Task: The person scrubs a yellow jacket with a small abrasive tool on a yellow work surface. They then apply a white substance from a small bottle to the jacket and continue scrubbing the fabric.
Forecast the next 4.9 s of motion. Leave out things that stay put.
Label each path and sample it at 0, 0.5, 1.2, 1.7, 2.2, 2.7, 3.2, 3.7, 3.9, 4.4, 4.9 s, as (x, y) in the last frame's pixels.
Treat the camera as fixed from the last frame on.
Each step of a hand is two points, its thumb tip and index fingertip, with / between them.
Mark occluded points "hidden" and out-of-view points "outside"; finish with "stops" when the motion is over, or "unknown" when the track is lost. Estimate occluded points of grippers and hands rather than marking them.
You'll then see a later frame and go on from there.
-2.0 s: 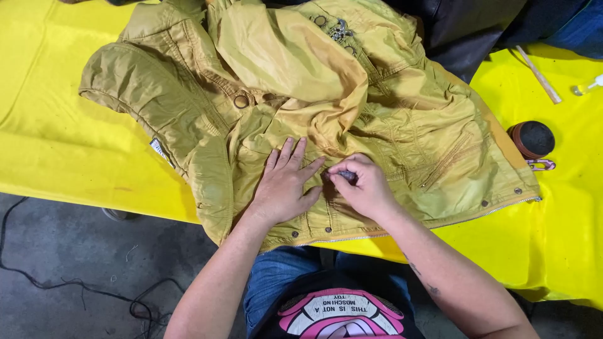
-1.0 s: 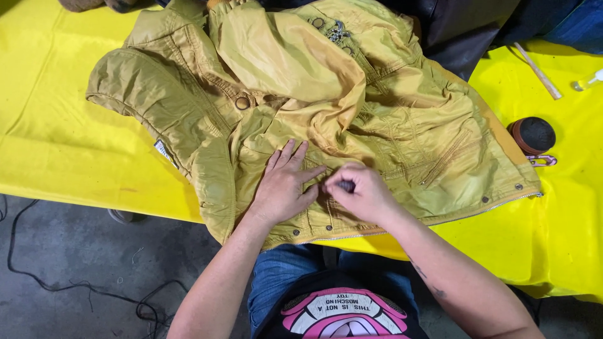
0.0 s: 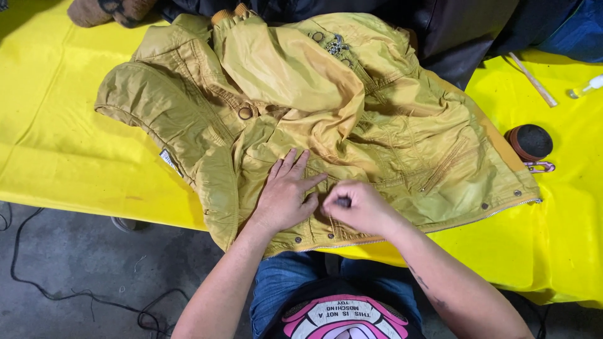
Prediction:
small gray abrasive tool: (342, 202) (343, 207) (340, 191) (340, 189) (339, 190) (349, 180) (339, 203) (343, 195) (348, 217) (342, 218) (340, 214)
left hand: (315, 199)/(328, 177) (314, 199)/(327, 176) (334, 247)/(331, 232) (337, 245)/(333, 244) (338, 251)/(331, 251) (339, 231)/(329, 202) (338, 240)/(324, 183) stops
right hand: (328, 208)/(326, 212) (335, 210)/(334, 212) (327, 192)/(327, 189) (329, 193)/(326, 189) (327, 191)/(326, 187) (334, 183)/(334, 177) (331, 202)/(330, 199) (332, 198)/(332, 192) (337, 217)/(338, 217) (332, 217)/(334, 219) (331, 214)/(333, 215)

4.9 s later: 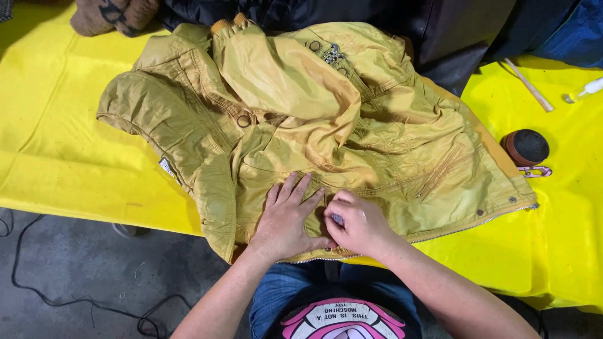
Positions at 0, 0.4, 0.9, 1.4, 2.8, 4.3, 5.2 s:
small gray abrasive tool: (337, 219) (336, 203) (336, 200) (336, 198) (338, 197) (338, 197) (335, 223)
left hand: (334, 248)/(322, 191) (336, 240)/(317, 189) (327, 235)/(319, 188) (318, 223)/(318, 188) stops
right hand: (328, 220)/(331, 220) (327, 204)/(328, 202) (326, 200)/(326, 196) (325, 197)/(327, 195) (328, 201)/(327, 199) (326, 206)/(328, 202) (325, 229)/(330, 227)

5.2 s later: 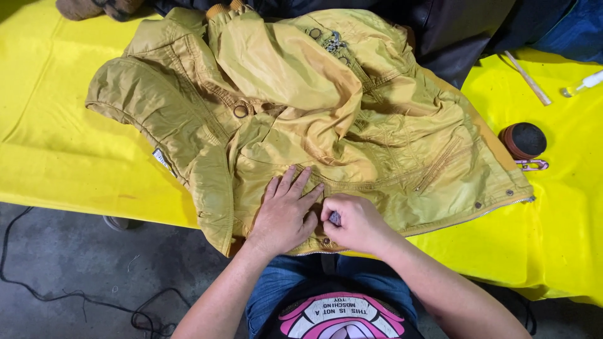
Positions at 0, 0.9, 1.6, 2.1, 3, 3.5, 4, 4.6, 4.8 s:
small gray abrasive tool: (334, 218) (339, 190) (340, 206) (341, 203) (336, 207) (339, 219) (341, 224) (334, 211) (335, 205)
left hand: (314, 216)/(323, 188) (317, 208)/(324, 179) (329, 234)/(324, 176) (329, 236)/(325, 177) (324, 236)/(324, 178) (324, 234)/(325, 179) (319, 211)/(325, 180) (313, 210)/(325, 180) (315, 207)/(325, 181)
right hand: (323, 223)/(329, 221) (330, 201)/(329, 186) (331, 211)/(330, 206) (333, 213)/(331, 207) (328, 217)/(328, 220) (334, 227)/(331, 230) (332, 230)/(332, 230) (327, 214)/(324, 213) (330, 207)/(330, 202)

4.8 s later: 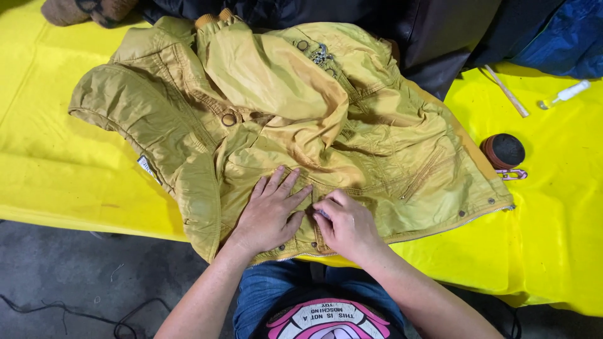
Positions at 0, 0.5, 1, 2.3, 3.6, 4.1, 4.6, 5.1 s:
small gray abrasive tool: (322, 214) (326, 208) (326, 209) (349, 225) (508, 139) (407, 140) (303, 175) (330, 175)
left hand: (301, 216)/(312, 189) (303, 215)/(312, 188) (303, 215)/(312, 188) (303, 218)/(313, 189) (304, 216)/(310, 188) (282, 197)/(282, 177) (279, 196)/(280, 183) (304, 214)/(294, 179)
right hand: (317, 216)/(317, 211) (318, 209)/(317, 205) (317, 211)/(316, 208) (334, 232)/(333, 226) (510, 144)/(502, 142) (397, 147)/(404, 130) (292, 177)/(292, 171) (317, 181)/(314, 172)

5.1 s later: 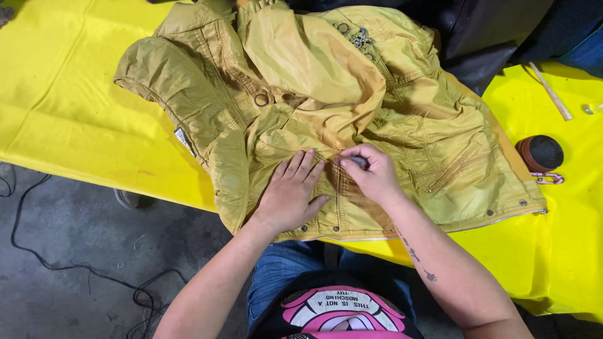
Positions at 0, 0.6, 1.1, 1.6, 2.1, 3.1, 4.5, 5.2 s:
small gray abrasive tool: (357, 162) (389, 153) (336, 158) (330, 175) (324, 177) (373, 184) (320, 171) (317, 185)
left hand: (329, 198)/(321, 164) (342, 200)/(339, 165) (329, 199)/(319, 151) (324, 199)/(320, 150) (318, 197)/(316, 151) (327, 201)/(317, 153) (316, 201)/(314, 154) (312, 201)/(315, 155)
right hand: (344, 167)/(341, 158) (377, 151)/(383, 136) (326, 164)/(327, 156) (321, 179)/(321, 171) (316, 179)/(318, 176) (357, 183)/(356, 180) (314, 176)/(314, 172) (310, 194)/(311, 193)

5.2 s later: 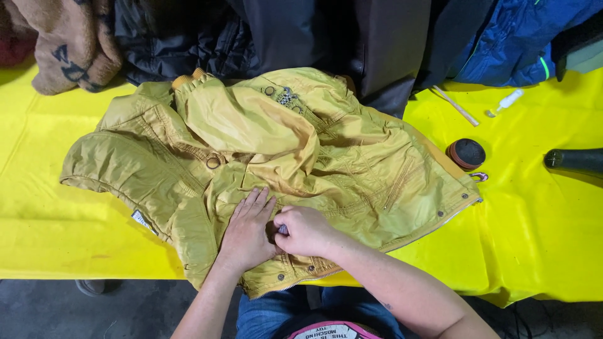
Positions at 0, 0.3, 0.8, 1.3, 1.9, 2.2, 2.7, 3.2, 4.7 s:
small gray abrasive tool: (282, 229) (281, 223) (283, 229) (285, 228) (283, 212) (284, 227) (283, 219) (283, 212) (291, 227)
left hand: (281, 245)/(274, 200) (283, 244)/(274, 200) (285, 247)/(274, 200) (285, 247)/(274, 199) (292, 246)/(275, 200) (286, 249)/(275, 200) (288, 244)/(274, 199) (291, 246)/(275, 200) (295, 238)/(274, 196)
right hand: (277, 239)/(278, 238) (276, 231)/(278, 227) (277, 236)/(279, 233) (276, 238)/(280, 235) (276, 219)/(278, 216) (279, 238)/(281, 236) (277, 230)/(279, 229) (275, 218)/(277, 215) unknown

